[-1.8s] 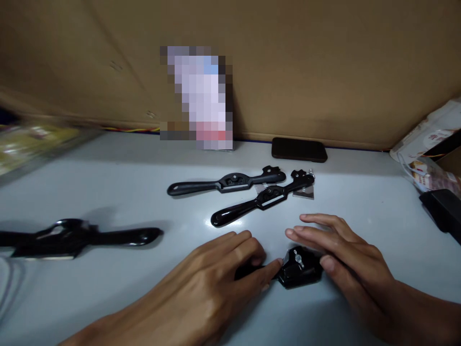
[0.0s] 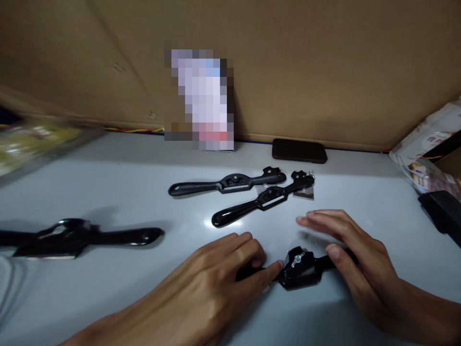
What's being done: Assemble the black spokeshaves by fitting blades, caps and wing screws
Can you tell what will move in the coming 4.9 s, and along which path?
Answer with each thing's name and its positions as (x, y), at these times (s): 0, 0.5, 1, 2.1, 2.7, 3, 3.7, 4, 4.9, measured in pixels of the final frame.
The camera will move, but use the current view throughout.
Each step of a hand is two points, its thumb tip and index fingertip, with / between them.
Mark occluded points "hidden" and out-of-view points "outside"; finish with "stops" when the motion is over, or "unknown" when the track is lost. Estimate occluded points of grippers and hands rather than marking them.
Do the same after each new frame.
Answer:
left hand: (243, 274)/(285, 266) (257, 271)/(281, 273) (256, 273)/(284, 270) (245, 274)/(283, 266) (242, 274)/(285, 264) (245, 274)/(284, 266) stops
right hand: (329, 239)/(306, 228) (329, 237)/(309, 243) (324, 243)/(305, 252) (333, 253)/(305, 228) (322, 252)/(323, 192) (326, 246)/(310, 213) (329, 249)/(307, 209) (334, 240)/(313, 237) (326, 240)/(313, 252)

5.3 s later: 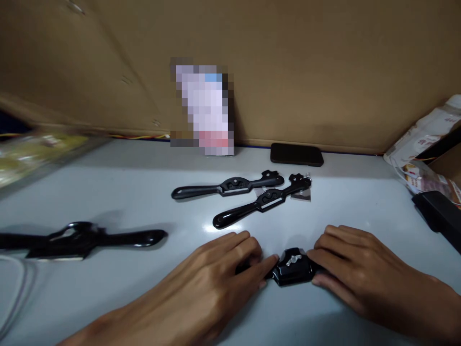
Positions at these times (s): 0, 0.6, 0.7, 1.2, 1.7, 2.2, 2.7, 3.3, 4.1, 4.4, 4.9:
black spokeshave: (293, 268) (292, 266) (291, 266) (289, 271) (288, 277) (290, 276) (290, 275) (289, 274) (288, 274) stops
silver wing screw: (293, 259) (292, 257) (292, 257) (289, 262) (288, 265) (289, 266) (289, 265) (289, 263) (288, 265) stops
left hand: (258, 273)/(280, 265) (258, 272)/(280, 261) (258, 272)/(280, 261) (262, 276)/(287, 253) (259, 279)/(285, 262) (256, 279)/(283, 264) (256, 285)/(280, 263) (260, 274)/(276, 269) (259, 276)/(290, 255) (261, 278)/(290, 255) (259, 282)/(286, 261)
right hand: (315, 274)/(309, 267) (313, 269)/(309, 266) (313, 270)/(310, 270) (331, 263)/(293, 259) (329, 267)/(293, 269) (326, 268)/(296, 274) (332, 273)/(304, 275) (325, 271)/(296, 257) (316, 267)/(294, 261) (319, 268)/(294, 260) (292, 265)/(299, 274)

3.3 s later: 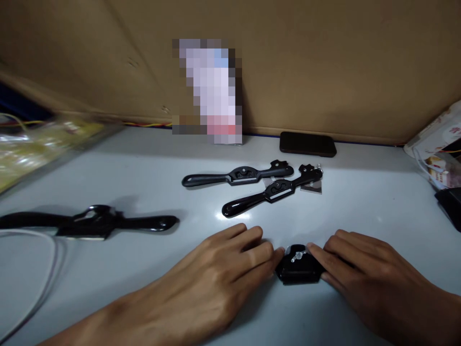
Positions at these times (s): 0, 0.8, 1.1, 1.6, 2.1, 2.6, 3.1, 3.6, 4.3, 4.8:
black spokeshave: (299, 266) (297, 267) (298, 266) (297, 267) (296, 274) (302, 273) (295, 281) (295, 283) (299, 281) (286, 258)
black spokeshave: (89, 223) (89, 223) (89, 223) (89, 223) (89, 223) (89, 223) (89, 223) (89, 223) (89, 223) (105, 214)
silver wing screw: (298, 256) (298, 258) (298, 259) (298, 261) (300, 263) (303, 266) (292, 272) (292, 273) (294, 273) (285, 250)
left hand: (269, 265)/(285, 260) (269, 267)/(300, 248) (270, 269)/(300, 248) (268, 272)/(296, 253) (268, 278)/(288, 271) (288, 287)/(270, 277) (291, 300)/(268, 288) (288, 295)/(268, 290) (289, 300)/(268, 287) (172, 201)/(158, 218)
right hand: (336, 266)/(305, 250) (327, 262)/(303, 253) (329, 262)/(303, 253) (303, 258)/(309, 267) (299, 252)/(308, 275) (327, 281)/(329, 276) (337, 280)/(323, 297) (332, 280)/(321, 295) (322, 275)/(317, 284) (324, 273)/(322, 255)

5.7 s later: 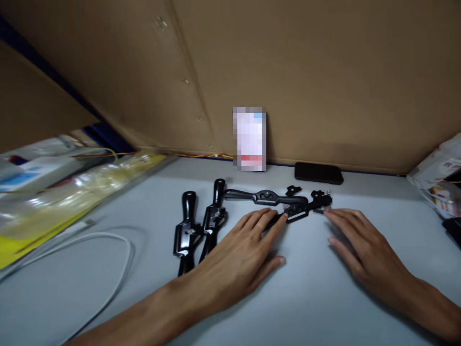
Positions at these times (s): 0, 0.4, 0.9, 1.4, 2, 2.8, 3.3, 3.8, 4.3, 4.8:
black spokeshave body: (295, 211) (314, 285) (320, 297) (321, 290) (319, 291) (320, 294) (320, 295) (319, 307) (322, 305) (323, 304)
slotted steel blade: (322, 210) (324, 208) (328, 241) (336, 249) (319, 281) (323, 288) stops
black blade cap: (318, 194) (318, 194) (318, 194) (318, 194) (318, 194) (318, 194) (316, 196) (316, 240) (329, 232) (331, 233)
silver wing screw: hidden (327, 199) (327, 199) (327, 199) (327, 199) (327, 199) (326, 224) (324, 256) (329, 246) (329, 246)
left hand: (282, 253)/(290, 220) (274, 287)/(291, 295) (279, 284)/(296, 296) (288, 290)/(291, 296) (291, 294)/(292, 299) (292, 292)/(297, 290) (287, 293)/(294, 298) (285, 294)/(298, 291) (281, 288)/(294, 294) (291, 290)/(292, 296)
right hand: (331, 237)/(322, 215) (342, 221)/(328, 207) (332, 246)/(325, 232) (338, 257)/(332, 237) (319, 275)/(320, 285) (347, 211)/(337, 208) (318, 223)/(312, 196) (321, 267)/(313, 239) (345, 232)/(341, 233) (334, 232)/(321, 223)

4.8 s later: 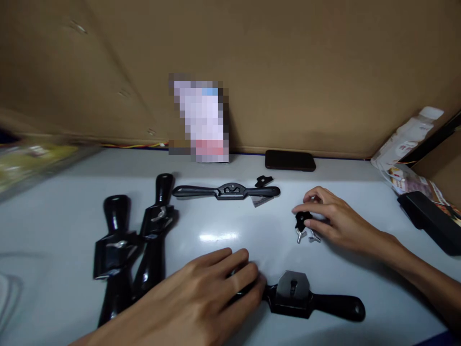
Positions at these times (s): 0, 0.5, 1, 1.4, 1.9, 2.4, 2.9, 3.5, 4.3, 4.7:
black spokeshave body: (291, 297) (291, 294) (292, 292) (292, 288) (292, 288) (292, 288) (292, 290) (292, 286) stops
black blade cap: (303, 220) (291, 285) stops
silver wing screw: (314, 236) (314, 236) (314, 236) (314, 236) (315, 237) (295, 263) (292, 275) (287, 272) (294, 270) (291, 280)
left hand: (254, 292)/(261, 293) (253, 295)/(264, 288) (259, 294)/(265, 288) (254, 292)/(264, 295) (252, 295)/(262, 288) (249, 301)/(262, 291) (256, 294)/(265, 289) (254, 286)/(273, 276) (246, 287)/(270, 282) (249, 288)/(270, 283)
right hand: (306, 218)/(294, 211) (301, 267)/(304, 285) (301, 256)/(297, 268) (318, 235)/(312, 230) (317, 240)/(311, 247) (300, 256)/(295, 270) (296, 268)/(292, 281) (298, 271)/(286, 280) (292, 259)/(301, 277) (296, 275)/(289, 286)

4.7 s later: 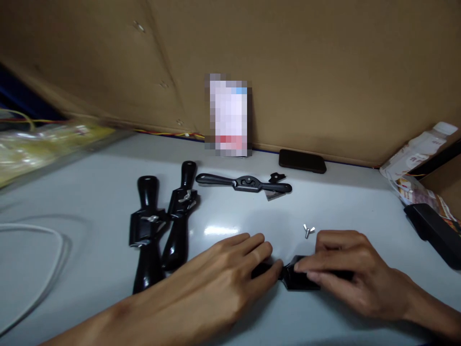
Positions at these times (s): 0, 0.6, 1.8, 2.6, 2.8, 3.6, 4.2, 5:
black spokeshave body: (302, 276) (301, 276) (300, 276) (298, 278) (300, 278) (285, 279) stops
black blade cap: (298, 276) (298, 276) (298, 276) (298, 276) (298, 276) (288, 276) stops
silver wing screw: (302, 269) (305, 268) (304, 267) (297, 262) (302, 268) (287, 270) stops
left hand: (261, 273)/(279, 272) (264, 271)/(279, 271) (266, 272)/(282, 269) (257, 271)/(278, 272) (261, 273)/(275, 275) (282, 295)/(255, 287) (282, 292)/(256, 289) (281, 293)/(275, 262)
right hand: (307, 265)/(299, 276) (306, 273)/(311, 287) (304, 274)/(312, 287) (299, 264)/(305, 281) (305, 270)/(315, 275) (310, 278)/(292, 271) (312, 274)/(290, 275) (328, 273)/(291, 271)

